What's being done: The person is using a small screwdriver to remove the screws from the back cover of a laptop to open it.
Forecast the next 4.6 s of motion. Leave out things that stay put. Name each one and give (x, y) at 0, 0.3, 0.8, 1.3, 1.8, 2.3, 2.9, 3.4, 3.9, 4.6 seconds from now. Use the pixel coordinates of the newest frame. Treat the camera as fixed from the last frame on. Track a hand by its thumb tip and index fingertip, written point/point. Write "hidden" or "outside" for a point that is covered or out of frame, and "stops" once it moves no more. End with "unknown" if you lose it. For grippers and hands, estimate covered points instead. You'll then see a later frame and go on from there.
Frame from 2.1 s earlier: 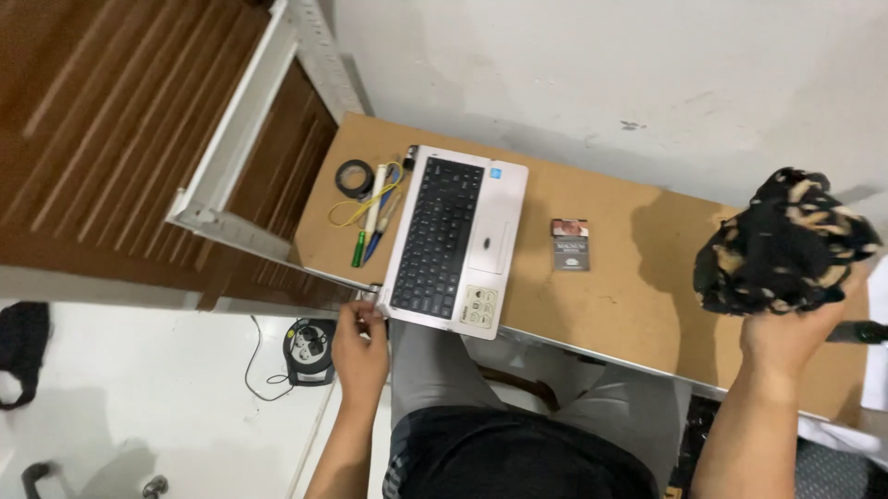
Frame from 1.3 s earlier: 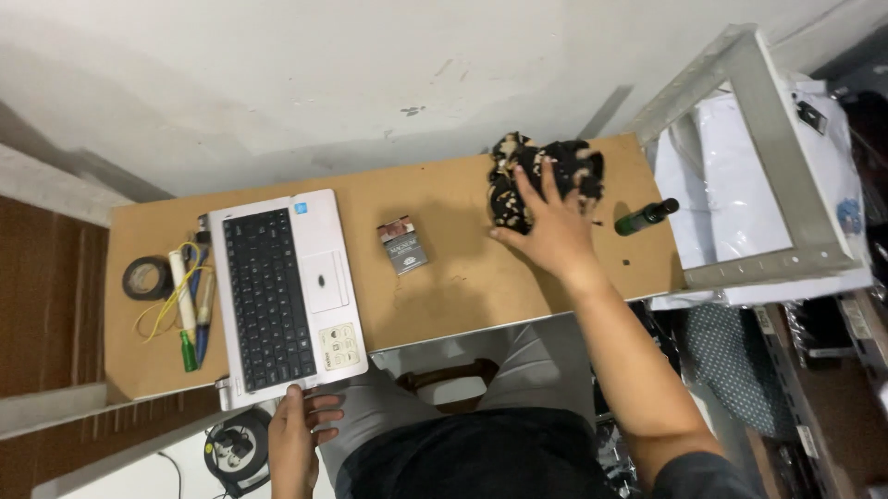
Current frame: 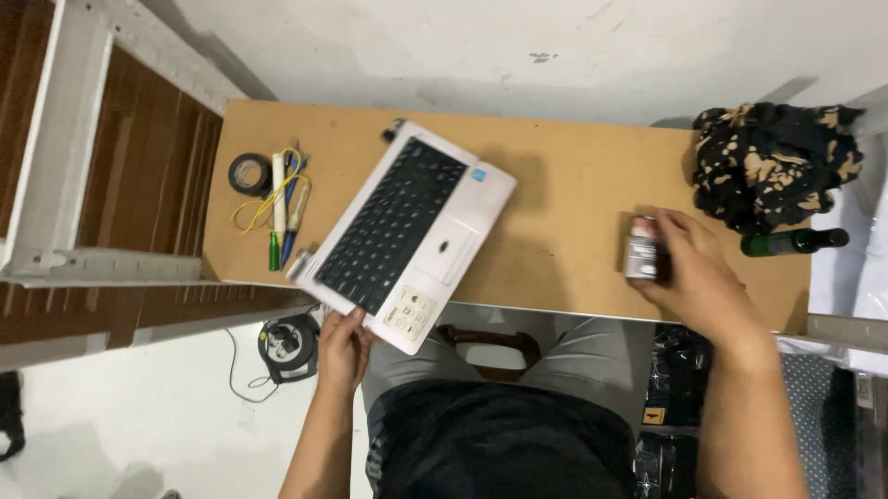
laptop base with keyboard and black back cover: (405, 233) (480, 229) (471, 221) (484, 212) (492, 213) (511, 217) (510, 212) (509, 215) (512, 214) (501, 214)
Magnum cigarette pack: (645, 249) (711, 255) (725, 255) stops
green bottle with black cap: (788, 243) (788, 243) (788, 243) (816, 232) (793, 233) stops
green-handled screwdriver: (275, 248) (275, 248) (275, 248) (275, 248) (275, 248) hidden hidden hidden (295, 234) (363, 269)
white stick tool with yellow wire: (279, 193) (279, 193) (279, 193) (279, 193) (279, 193) (281, 183) (319, 185) (338, 180) stops
blue and clear pen-shaped tool: (294, 225) (294, 225) (294, 225) (294, 225) (294, 225) (303, 198) (325, 200) (343, 202) (324, 220) (324, 220)
left hand: (361, 312)/(368, 303) (392, 250)/(397, 250) (384, 224)/(378, 216) (385, 215)/(386, 201) (388, 247)/(387, 223) (316, 214)/(254, 191) (320, 219)/(298, 212) (331, 196)/(327, 186) (280, 236)/(279, 217) (376, 259)/(386, 276)
right hand: (636, 283)/(649, 210) (703, 287)/(724, 228) (801, 292)/(825, 300) (772, 233)/(804, 232) (586, 270)/(593, 245) (594, 271)/(602, 254) stops

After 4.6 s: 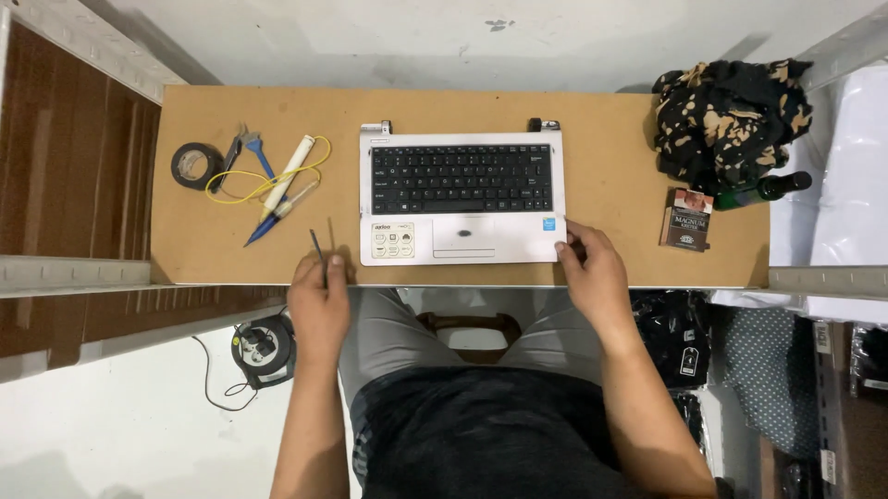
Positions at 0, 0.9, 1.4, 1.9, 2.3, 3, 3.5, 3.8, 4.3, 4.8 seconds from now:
laptop base with keyboard and black back cover: (462, 197) (455, 185) (505, 204) (485, 204) (483, 192) (489, 196) (495, 203) stops
green-handled screwdriver: (322, 263) (395, 292) (381, 273) (367, 256) (356, 241) (358, 239) (318, 246) (323, 238) (335, 266) (358, 252)
left hand: (335, 252)/(348, 269) (390, 248)/(389, 258) (454, 264)/(480, 231) (507, 295)/(508, 266) (374, 240)/(370, 214) (378, 241)/(379, 216) (315, 265)/(309, 256) (323, 259)/(325, 257) (345, 261)/(354, 254) (372, 253)/(371, 250)
right hand: (559, 244)/(567, 224) (541, 258)/(533, 243) (596, 272)/(546, 213) (582, 233)/(575, 203) (584, 222)/(577, 190) (586, 210)/(573, 185) (573, 229)/(577, 219) (557, 263)/(590, 217) (414, 277)/(400, 229) (405, 270)/(387, 233)

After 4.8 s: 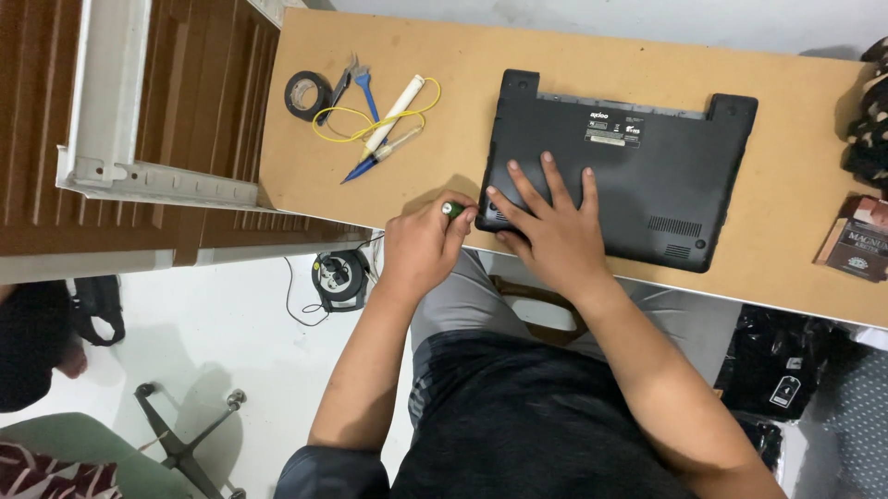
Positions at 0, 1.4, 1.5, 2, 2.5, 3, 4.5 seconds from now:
green-handled screwdriver: (455, 209) (488, 213) (489, 213) (493, 213) (484, 207) stops
left hand: (470, 212)/(468, 208) (467, 218)/(484, 211) (462, 212)/(473, 210) (464, 215)/(471, 214) (458, 207)/(457, 217) (458, 209)/(456, 222) (482, 207)/(475, 206)
right hand: (498, 234)/(487, 192) (481, 223)/(489, 232) (486, 219)/(496, 229) (489, 219)/(509, 230) (481, 217)/(486, 220) (481, 217)/(488, 208) (485, 211)/(480, 209)

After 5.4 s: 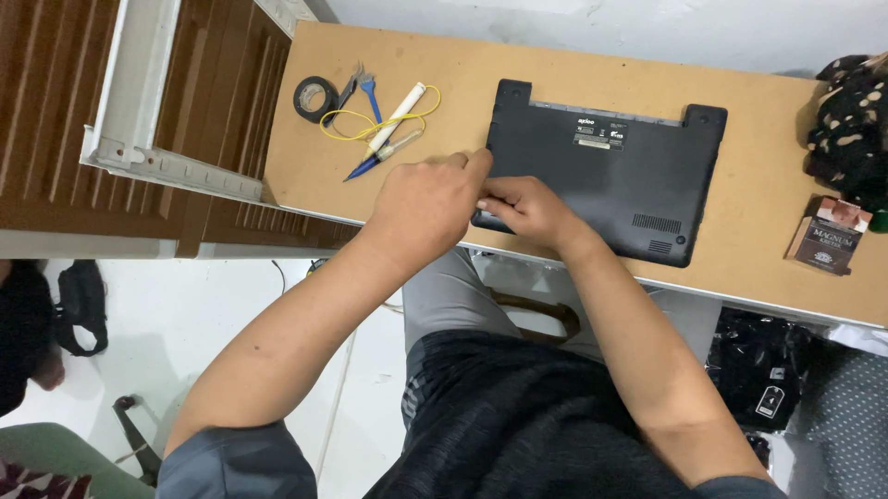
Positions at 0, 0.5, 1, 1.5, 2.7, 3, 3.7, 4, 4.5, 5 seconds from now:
green-handled screwdriver: (479, 197) (478, 205) (491, 202) (641, 173) (754, 224) (742, 223) (494, 181) (494, 180) (490, 197) (490, 198)
left hand: (461, 187)/(467, 180) (470, 206)/(465, 189) (494, 212)/(477, 196) (464, 223)/(469, 211) (480, 220)/(481, 211) (458, 210)/(454, 212) (484, 184)/(500, 162) (485, 182)/(500, 159) (505, 201)/(486, 182) (506, 199)/(492, 184)
right hand: (481, 203)/(472, 199) (480, 210)/(468, 207) (489, 213)/(497, 230) (621, 189)/(626, 168) (728, 226)/(738, 219) (720, 225)/(722, 213) (484, 205)/(490, 200) (487, 201)/(486, 200) (486, 211)/(493, 208) (491, 209)/(495, 214)

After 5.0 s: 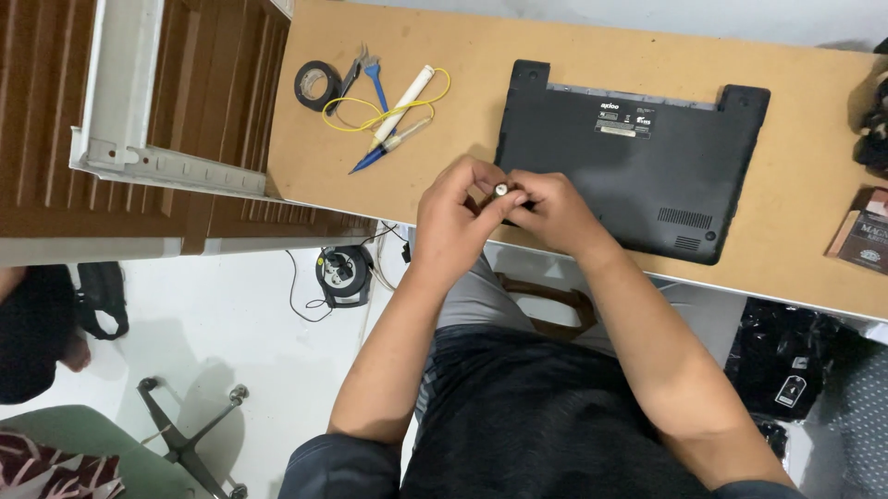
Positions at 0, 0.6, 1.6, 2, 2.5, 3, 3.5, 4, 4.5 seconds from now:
green-handled screwdriver: (501, 191) (490, 188) (495, 181) (493, 182) (494, 182) (558, 119) (645, 139) (642, 147) (647, 155)
curved metal tweezers: (351, 76) (351, 76) (351, 76) (351, 76) (356, 58) (321, 3) (490, 207) (563, 238) (587, 250)
small black oval magnet: hidden hidden hidden hidden hidden hidden (487, 190) (565, 230) (588, 252)
left hand: (518, 195)/(504, 178) (506, 190)/(492, 171) (489, 177)/(506, 153) (496, 185)/(508, 157) (348, 73)/(348, 55) (320, 3)/outside (486, 201)/(488, 187) (559, 242)/(556, 224) (575, 258)/(586, 245)
right hand: (502, 201)/(506, 206) (496, 210)/(491, 202) (502, 204)/(486, 193) (492, 199)/(509, 213) (492, 200)/(474, 186) (530, 152)/(517, 144) (639, 180)/(656, 177) (641, 182)/(679, 162) (603, 262)/(600, 241)

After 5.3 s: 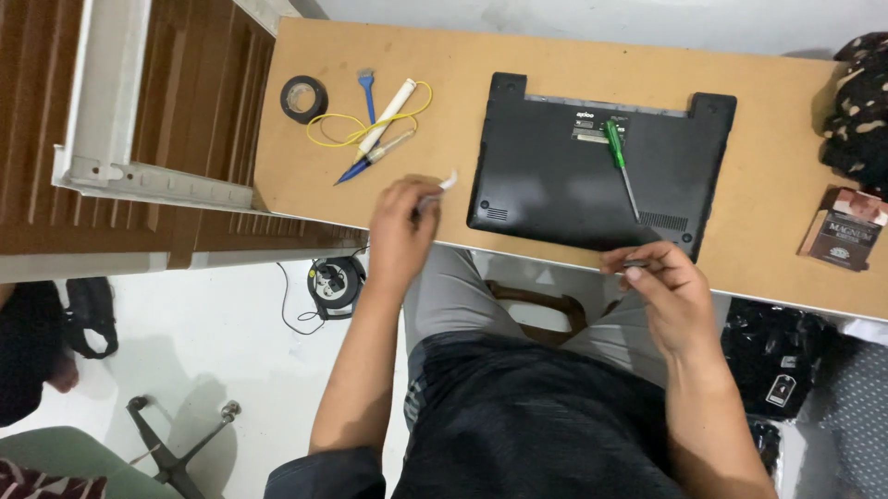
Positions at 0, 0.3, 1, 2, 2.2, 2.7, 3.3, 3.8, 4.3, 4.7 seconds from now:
green-handled screwdriver: (620, 162) (620, 162) (620, 162) (620, 162) (620, 162) (620, 162) (624, 156) (560, 189) (554, 211) (553, 221)
curved metal tweezers: (434, 195) (420, 145) (412, 162) stops
small black oval magnet: (633, 263) (599, 276) (534, 286) (468, 217) (471, 214) (451, 188) (446, 164) stops
left hand: (439, 203)/(443, 190) (419, 165)/(423, 159) (531, 289)/(535, 277) (473, 219)/(470, 211) (473, 216)/(471, 208) (450, 192)/(446, 182) (427, 175)/(426, 166) (528, 204)/(530, 165) (560, 216)/(572, 193) (542, 231)/(566, 210)
right hand: (626, 272)/(630, 258) (594, 286)/(598, 269) (542, 286)/(533, 285) (504, 240)/(499, 202) (503, 239)/(499, 202) (502, 242)/(498, 203) (634, 193)/(651, 165) (555, 216)/(555, 210) (545, 220)/(542, 217) (541, 225)/(533, 233)

